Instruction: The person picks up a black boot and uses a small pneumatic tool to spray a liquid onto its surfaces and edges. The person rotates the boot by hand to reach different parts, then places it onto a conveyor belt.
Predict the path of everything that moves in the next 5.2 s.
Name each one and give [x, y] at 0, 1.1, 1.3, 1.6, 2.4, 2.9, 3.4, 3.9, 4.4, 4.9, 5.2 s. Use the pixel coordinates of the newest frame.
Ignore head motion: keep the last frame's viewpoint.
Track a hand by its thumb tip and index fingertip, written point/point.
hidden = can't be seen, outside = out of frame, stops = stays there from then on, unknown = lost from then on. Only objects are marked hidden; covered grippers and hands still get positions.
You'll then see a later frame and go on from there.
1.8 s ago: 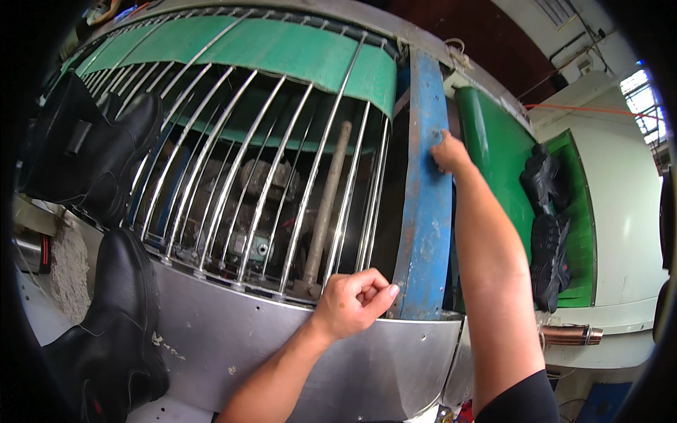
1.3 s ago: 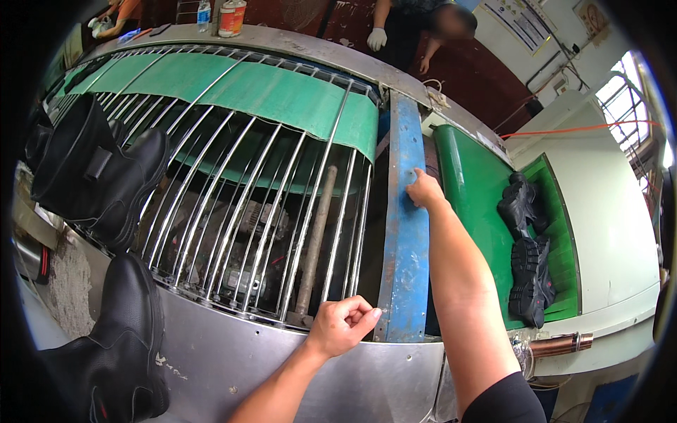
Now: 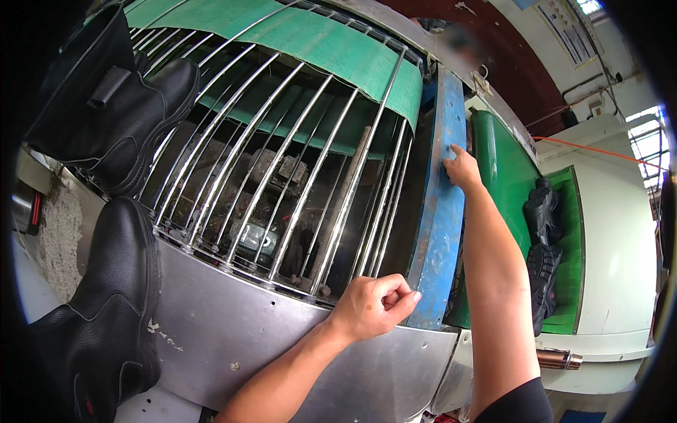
right hand: [447, 160]/[452, 147] [451, 161]/[455, 150] [416, 147]/[410, 141] [398, 161]/[394, 161] [433, 151]/[429, 144] [422, 159]/[417, 154] [419, 159]/[414, 155] [427, 159]/[422, 151] [428, 159]/[423, 152] [430, 167]/[426, 160] [430, 163]/[427, 154]

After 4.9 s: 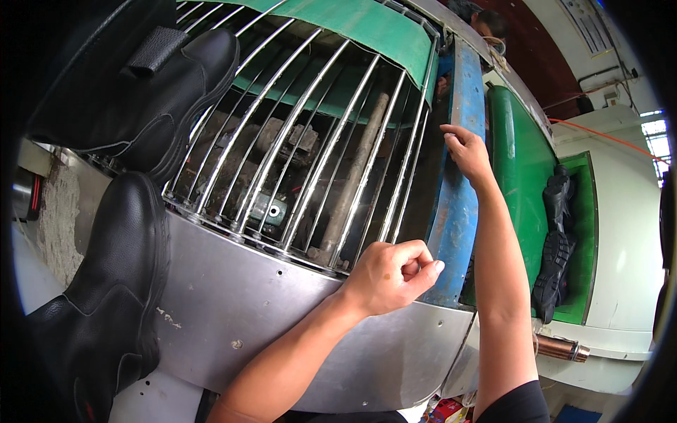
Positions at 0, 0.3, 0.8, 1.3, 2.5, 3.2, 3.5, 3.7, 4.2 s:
black leather boot: [143, 90] [143, 90] [143, 90] [143, 90] [143, 90] [143, 90] [143, 90] [161, 87] [249, 114]
left hand: [436, 266]/[423, 273] [437, 266]/[422, 272] [434, 266]/[421, 275] [434, 266]/[421, 274] [425, 244]/[417, 253] [418, 238]/[411, 243] [211, 194]/[111, 197] [151, 94]/[113, 96] [200, 80]/[170, 47]
right hand: [447, 136]/[442, 130] [447, 133]/[444, 123] [444, 137]/[442, 126] [446, 136]/[443, 125] [460, 184]/[459, 167] [461, 205]/[465, 185] [441, 230]/[450, 204] [435, 227]/[445, 202] [436, 222]/[443, 203]

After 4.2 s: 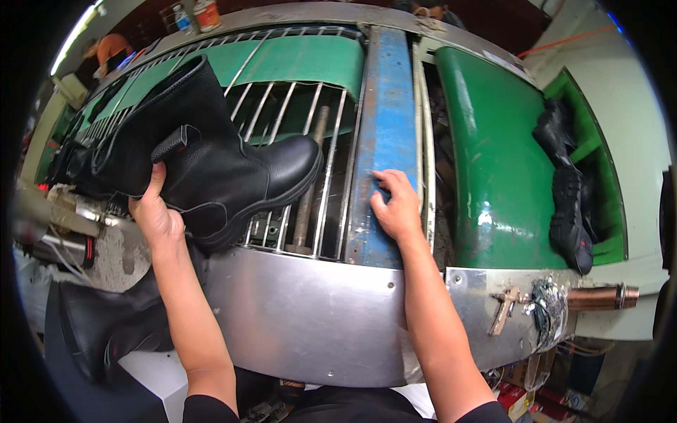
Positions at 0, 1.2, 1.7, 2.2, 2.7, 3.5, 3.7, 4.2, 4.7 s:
black leather boot: [206, 164] [220, 329] stops
left hand: [156, 160]/[143, 149] [192, 395]/[168, 387] [411, 292]/[413, 283] [409, 285]/[411, 279] [408, 289]/[412, 281] [404, 299]/[408, 289] stops
right hand: [377, 194]/[378, 175] [376, 187]/[374, 173] [399, 190]/[396, 179] [396, 190]/[393, 176] [395, 194]/[393, 180] [394, 198]/[390, 183] stops

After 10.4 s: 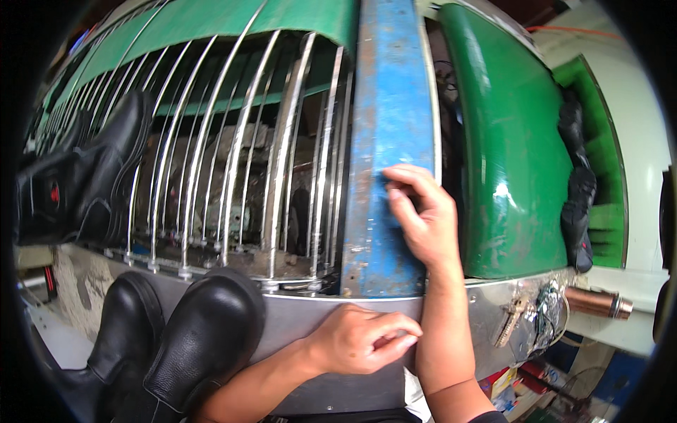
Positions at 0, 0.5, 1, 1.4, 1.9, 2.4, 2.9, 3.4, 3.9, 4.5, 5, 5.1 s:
left hand: [408, 339]/[416, 332] [367, 323]/[365, 318] [355, 325]/[334, 316] [371, 329]/[347, 321] [363, 331]/[340, 322] [369, 324]/[348, 319] [386, 323]/[366, 319] [334, 296]/[334, 302] [363, 294]/[360, 299] [329, 249]/[335, 265] [483, 80]/[469, 76] [491, 32]/[468, 16]
right hand: [394, 192]/[390, 172] [367, 185]/[363, 167] [314, 234]/[294, 222] [289, 287]/[278, 287] [286, 320]/[284, 324] [298, 317]/[289, 314] [295, 318]/[271, 304] [330, 231]/[317, 217] [354, 235]/[342, 221] [394, 271]/[392, 250] [487, 339]/[503, 328] [486, 333]/[508, 320]

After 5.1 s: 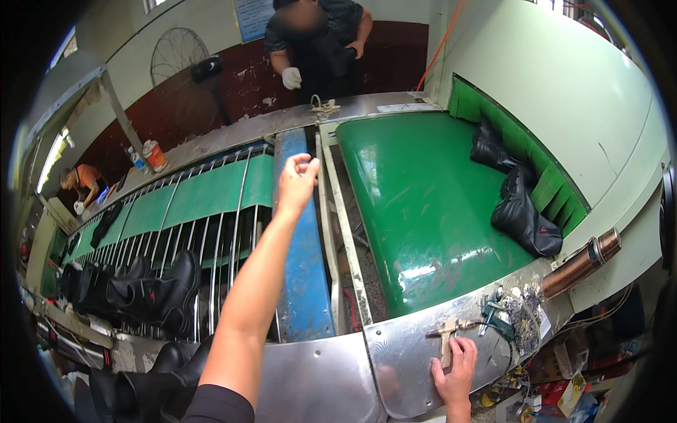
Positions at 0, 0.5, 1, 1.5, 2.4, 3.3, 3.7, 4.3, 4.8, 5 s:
black leather boot: hidden [379, 57] [380, 120] [263, 221] [359, 420] [364, 395] [355, 371] [327, 365] [275, 346] [262, 335]
small pneumatic spray gun: [447, 337] [447, 337] [447, 337] [459, 332] [473, 389] [431, 366] [420, 365] [409, 390] [386, 376] [379, 385]
left hand: [317, 161]/[308, 158] [367, 122]/[340, 105] [380, 83]/[367, 83] [187, 215]/[193, 189] [316, 346]/[314, 328] [374, 333]/[372, 264] [363, 299]/[369, 244] [313, 260]/[328, 234] [234, 328]/[251, 328] [225, 371]/[236, 369]
right hand: [439, 362]/[450, 343] [443, 356]/[456, 335] [441, 360]/[454, 338] [447, 345]/[464, 322] [465, 395]/[480, 370] [415, 371]/[425, 346] [407, 370]/[416, 348] [403, 394]/[406, 378] [377, 378]/[382, 362] [369, 388]/[376, 370]

